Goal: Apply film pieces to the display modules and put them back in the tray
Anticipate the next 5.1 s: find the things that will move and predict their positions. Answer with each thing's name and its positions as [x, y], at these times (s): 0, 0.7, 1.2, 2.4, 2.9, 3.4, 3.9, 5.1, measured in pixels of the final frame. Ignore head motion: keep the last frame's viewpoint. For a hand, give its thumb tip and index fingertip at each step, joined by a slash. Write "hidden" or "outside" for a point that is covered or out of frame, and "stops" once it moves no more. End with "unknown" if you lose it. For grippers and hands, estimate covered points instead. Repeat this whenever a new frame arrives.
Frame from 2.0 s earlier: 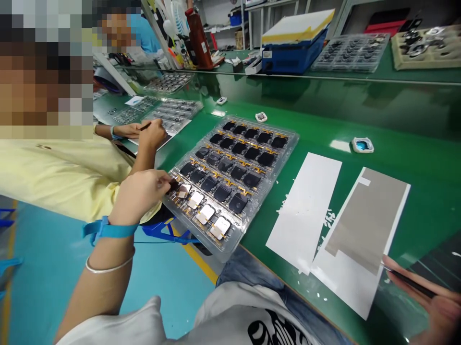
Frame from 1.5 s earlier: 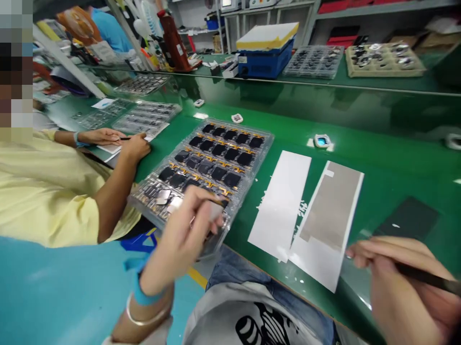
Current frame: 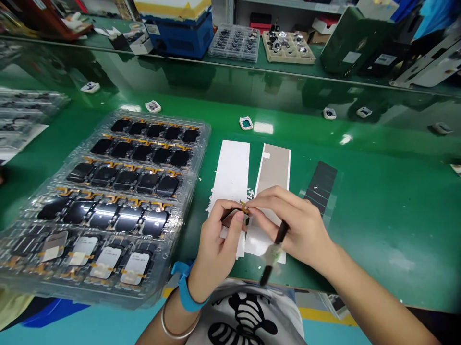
black tweezers with taped grip: [274, 252] [271, 198] [284, 190] [310, 228] [338, 245] [341, 249] [340, 246] [366, 235]
display module with flex cable: [233, 216] [234, 217] [236, 219] hidden [256, 226] [261, 229] [258, 226] [288, 244]
small grey film piece: hidden hidden hidden [264, 223] [267, 228] [266, 232] hidden hidden
left hand: [241, 211]/[245, 214] [240, 212]/[243, 219] [241, 213]/[238, 214] [261, 266]/[273, 265] [256, 219]/[255, 223] [258, 220]/[258, 222] [259, 217]/[254, 221] [294, 244]/[300, 245]
right hand: [257, 210]/[247, 208] [252, 196]/[250, 200] [246, 212]/[247, 220] [276, 220]/[275, 223] [308, 231]/[318, 237] [304, 233]/[316, 239] [304, 232]/[316, 235] [333, 221]/[342, 228]

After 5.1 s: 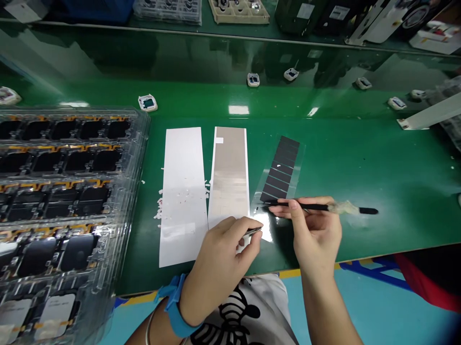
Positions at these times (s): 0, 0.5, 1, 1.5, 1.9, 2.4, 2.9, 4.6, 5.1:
black tweezers with taped grip: [321, 208] [344, 261] [339, 258] [338, 260] [336, 267] [338, 259] [337, 255] hidden hidden
display module with flex cable: [251, 233] [242, 226] [242, 225] [243, 223] [243, 224] [243, 222] [244, 222] outside outside
display module with flex cable: [4, 255] [4, 255] [4, 255] [4, 255] [4, 255] [4, 255] [4, 255] [4, 255] outside
left hand: [256, 232]/[263, 231] [245, 228]/[259, 195] [246, 230]/[255, 193] [242, 227]/[255, 193] [244, 229]/[254, 193] [242, 228]/[253, 191] [243, 228]/[254, 192] outside outside
right hand: [290, 199]/[300, 204] [283, 239]/[302, 244] [279, 236]/[296, 241] [278, 236]/[297, 242] [275, 239]/[291, 247] [278, 238]/[295, 244] [278, 235]/[295, 240] unknown

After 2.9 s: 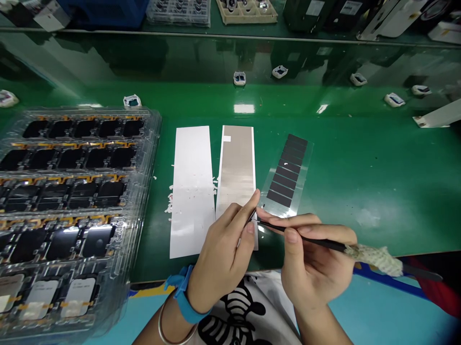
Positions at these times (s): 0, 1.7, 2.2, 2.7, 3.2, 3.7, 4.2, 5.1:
black tweezers with taped grip: [346, 249] hidden hidden [285, 251] [224, 271] [226, 212] [221, 245] [236, 190]
display module with flex cable: [251, 218] outside outside stops
display module with flex cable: [20, 238] [20, 238] [18, 230] [191, 229] [210, 216] stops
left hand: [251, 223]/[261, 188] outside outside [131, 259]/[148, 252] [203, 221]/[210, 220] [199, 216]/[206, 219] [194, 213]/[201, 210] [195, 216]/[196, 216]

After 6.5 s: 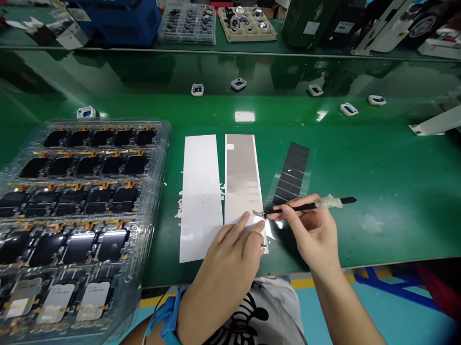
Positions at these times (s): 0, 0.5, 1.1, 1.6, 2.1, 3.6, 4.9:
black tweezers with taped grip: [311, 206] [330, 227] [312, 225] [312, 223] [314, 227] [322, 204] [348, 242]
display module with flex cable: [262, 245] [235, 223] [235, 225] [236, 224] [234, 224] [269, 230] [245, 223]
small grey film piece: [257, 213] [253, 219] [239, 226] [240, 226] hidden hidden hidden
left hand: [259, 247]/[265, 251] [239, 216]/[237, 211] [230, 217]/[234, 214] [232, 218]/[238, 217] [232, 217]/[236, 220] [276, 232]/[278, 230] [248, 223]/[260, 198]
right hand: [283, 205]/[289, 207] [301, 217]/[308, 221] [282, 217]/[290, 221] [283, 216]/[291, 220] [281, 219]/[290, 222] [290, 206]/[300, 204] [288, 231]/[310, 236]

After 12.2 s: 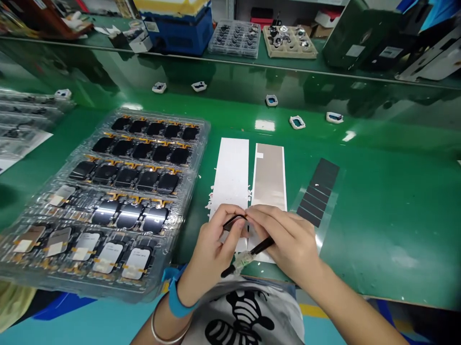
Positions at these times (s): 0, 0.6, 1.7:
black tweezers with taped grip: [249, 256] [263, 199] [268, 189]
left hand: [242, 220]/[246, 219] [235, 217]/[237, 218] [235, 215]/[229, 215]
right hand: [256, 220]/[245, 215] [248, 203]/[242, 202] [237, 212]/[239, 223]

